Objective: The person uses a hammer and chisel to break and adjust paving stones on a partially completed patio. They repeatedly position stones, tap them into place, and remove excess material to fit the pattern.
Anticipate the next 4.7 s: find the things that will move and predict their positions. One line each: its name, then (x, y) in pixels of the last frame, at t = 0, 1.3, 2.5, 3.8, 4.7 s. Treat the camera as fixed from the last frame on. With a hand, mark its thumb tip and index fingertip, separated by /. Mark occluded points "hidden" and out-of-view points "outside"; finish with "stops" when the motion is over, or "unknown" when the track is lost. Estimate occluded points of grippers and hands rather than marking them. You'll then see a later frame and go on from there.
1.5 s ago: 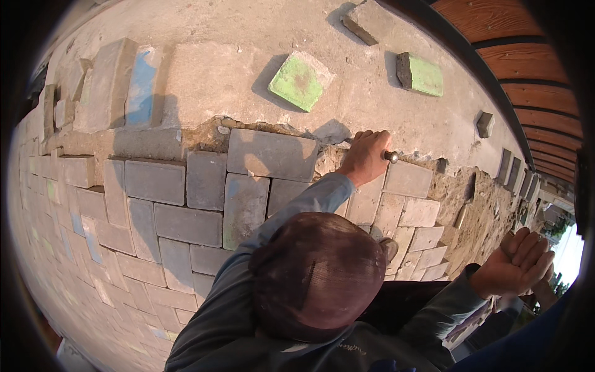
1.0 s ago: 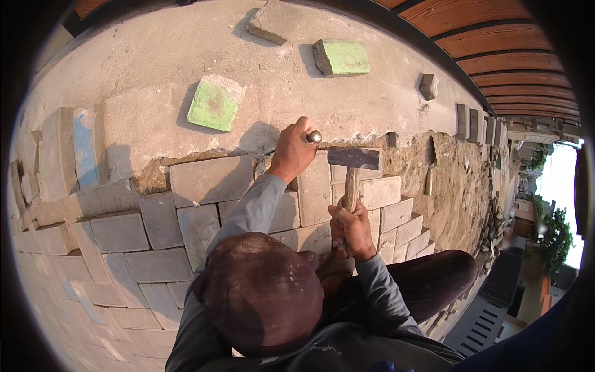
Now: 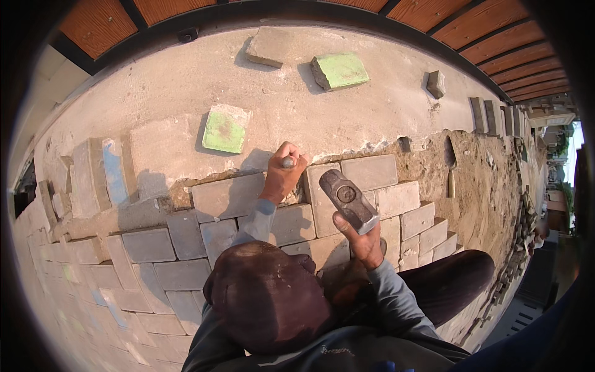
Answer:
small sledgehammer with wooden handle: (351, 206) (314, 124) stops
steel chisel with red grip: (287, 164) hidden (186, 276) (186, 275) hidden
square green-topped paver piece: (226, 129) (226, 129) (226, 129) (223, 129) (291, 183)
left hand: (304, 158)/(293, 160) (201, 250)/(191, 246) stops
right hand: (337, 215)/(343, 211) (302, 179)/(297, 170) (290, 200)/(290, 179) (233, 147)/(229, 104) (306, 203)/(279, 162)

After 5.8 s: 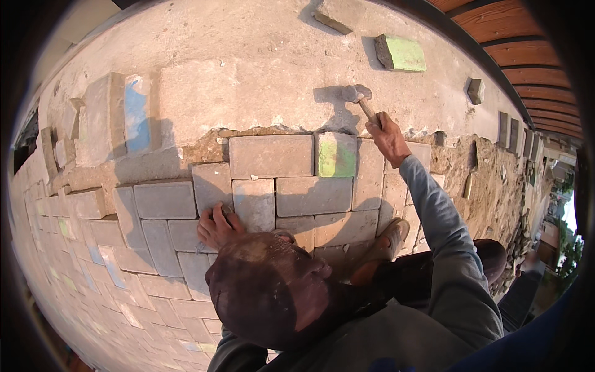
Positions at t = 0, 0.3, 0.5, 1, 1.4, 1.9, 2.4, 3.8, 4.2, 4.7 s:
small sledgehammer with wooden handle: (363, 103) (406, 144) (351, 155) (349, 158) (341, 164) (362, 188) (344, 189) (358, 195) (350, 210) (351, 210)
steel chisel with red grip: (208, 232) (207, 234) (206, 234) (205, 234) (213, 224) (224, 213) (225, 213) hidden hidden hidden
square green-topped paver piece: (337, 155) (337, 155) (337, 155) (337, 155) (337, 155) (337, 155) (337, 155) (337, 155) (339, 161) (278, 143)
left hand: (228, 212)/(218, 204) (229, 213)/(217, 204) (228, 212)/(218, 203) (229, 211)/(219, 202) (227, 212)/(218, 203) (226, 217)/(218, 206) (224, 220)/(216, 210) (252, 212)/(242, 193) (327, 180)/(350, 142) (287, 166)/(270, 119)
right hand: (369, 126)/(376, 125) (380, 163)/(386, 162) (348, 173)/(360, 175) (348, 174)/(360, 175) (342, 176)/(352, 173) (350, 200)/(357, 180) (347, 198)/(357, 192) (361, 211)/(364, 221) (356, 229)/(360, 229) (365, 208)/(370, 200)

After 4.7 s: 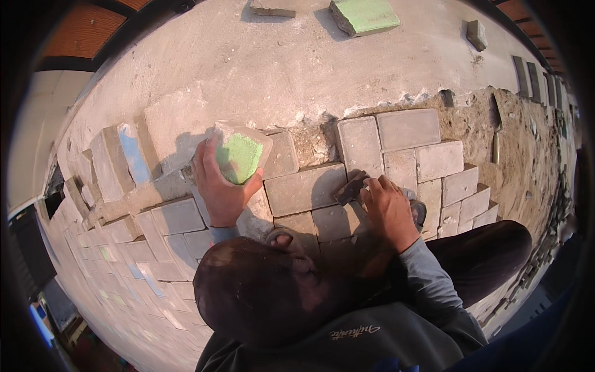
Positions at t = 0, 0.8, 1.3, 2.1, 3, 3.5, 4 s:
small sledgehammer with wooden handle: (356, 198) (365, 197) (370, 196) (370, 196) (359, 196) (359, 202) (359, 202)
square green-topped paver piece: (241, 153) (246, 164) (246, 164) (235, 170) (194, 118) stops
left hand: (260, 171)/(223, 134) (262, 178)/(227, 150) (263, 177)/(227, 149) (210, 176)/(222, 149) (192, 171)/(179, 165) (225, 219)/(207, 216) (222, 216)/(205, 212)
right hand: (363, 196)/(369, 186) (329, 149)/(329, 144) (329, 147)/(327, 144) (384, 204)/(390, 187) (356, 203)/(361, 205) (354, 158)/(364, 141) (276, 18)/outside

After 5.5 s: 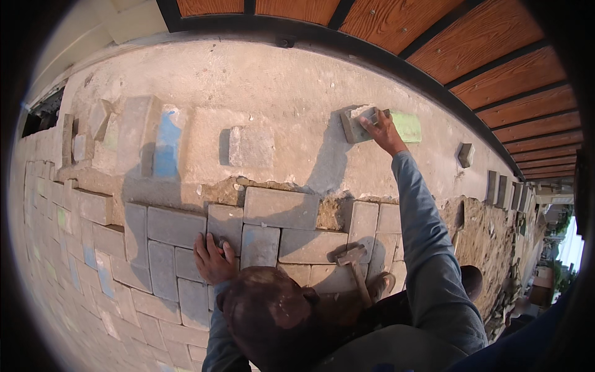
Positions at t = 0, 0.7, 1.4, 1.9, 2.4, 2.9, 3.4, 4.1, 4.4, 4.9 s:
small sledgehammer with wooden handle: (356, 267) (356, 267) (356, 267) (354, 260) (351, 227) (349, 226) (351, 228) (347, 226) (352, 218) (359, 220)
steel chisel with red grip: (220, 251) (220, 251) (220, 251) (220, 251) (220, 251) (220, 251) (220, 251) (221, 252) (194, 269) (175, 336)
broken gray paver piece with green patch: (360, 124) (339, 209) (334, 215) stops
left hand: (225, 244)/(209, 236) (225, 244)/(210, 235) (224, 245)/(209, 234) (223, 244)/(207, 234) (223, 242)/(207, 233) (226, 243)/(210, 233) (223, 244)/(207, 235) (228, 243)/(212, 234) (203, 272)/(192, 267) (180, 335)/(169, 336)
right hand: (360, 124)/(373, 106) (332, 211)/(357, 190) (344, 241)/(356, 219) (351, 272)/(355, 273) (353, 244)/(360, 239) (352, 241)/(359, 238) (353, 245)/(358, 242) (347, 241)/(353, 241) (354, 235)/(360, 238) (361, 239)/(371, 240)

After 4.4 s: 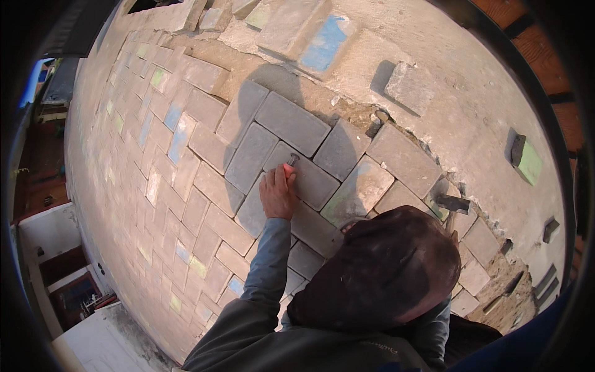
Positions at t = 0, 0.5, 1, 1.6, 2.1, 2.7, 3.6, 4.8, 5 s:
small sledgehammer with wooden handle: (451, 212) (452, 216) (465, 217) (487, 123) (462, 98) (466, 100) stops
steel chisel with red grip: (288, 170) (216, 227) (219, 231) (221, 229) (216, 229) (222, 228) (229, 228) stops
gray paver with angled cut end: (341, 150) (341, 150) (341, 150) (341, 150) (341, 150) (341, 150) (345, 153) (355, 136) (337, 137)
left hand: (291, 180)/(284, 169) (221, 229)/(209, 224) (226, 234)/(210, 231) (228, 232)/(212, 230) (224, 228)/(208, 226) (210, 214)/(204, 223) (348, 121)/(330, 121) (348, 93)/(345, 104) (325, 89)/(322, 99)
right hand: (442, 229)/(444, 236) (445, 237)/(450, 244) (480, 245)/(490, 238) (522, 160)/(534, 154) (481, 114)/(486, 107) (466, 97)/(466, 82) (402, 108)/(392, 70) unknown

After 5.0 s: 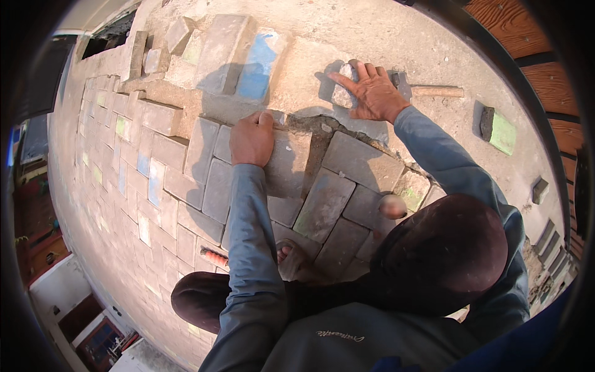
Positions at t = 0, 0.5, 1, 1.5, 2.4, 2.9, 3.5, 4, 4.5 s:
small sledgehammer with wooden handle: (416, 90) (416, 90) (416, 90) (415, 109) (414, 147) (553, 156) (142, 261) (225, 168) (144, 248)
steel chisel with red grip: (218, 258) (218, 258) (218, 258) (216, 252) (196, 83) (295, 84) (354, 81) stops
square green-topped paver piece: (353, 86) (372, 46) (383, 50) stops
gray paver with angled cut end: (286, 164) (226, 213) stops
left hand: (266, 116)/(267, 124) (199, 188)/(196, 192) (175, 183)/(177, 183) (223, 261)/(227, 264) (213, 95)/(204, 79) (305, 90)/(295, 78) (338, 92)/(333, 88) (339, 90)/(333, 87) (339, 90)/(331, 92)
right hand: (351, 111)/(332, 74) (368, 62)/(362, 29) (435, 111)/(436, 90) (432, 121)/(437, 107) (414, 152)/(419, 156) (525, 123)/(515, 110) (374, 165)/(372, 170) (339, 136)/(351, 135) (303, 118)/(323, 109)

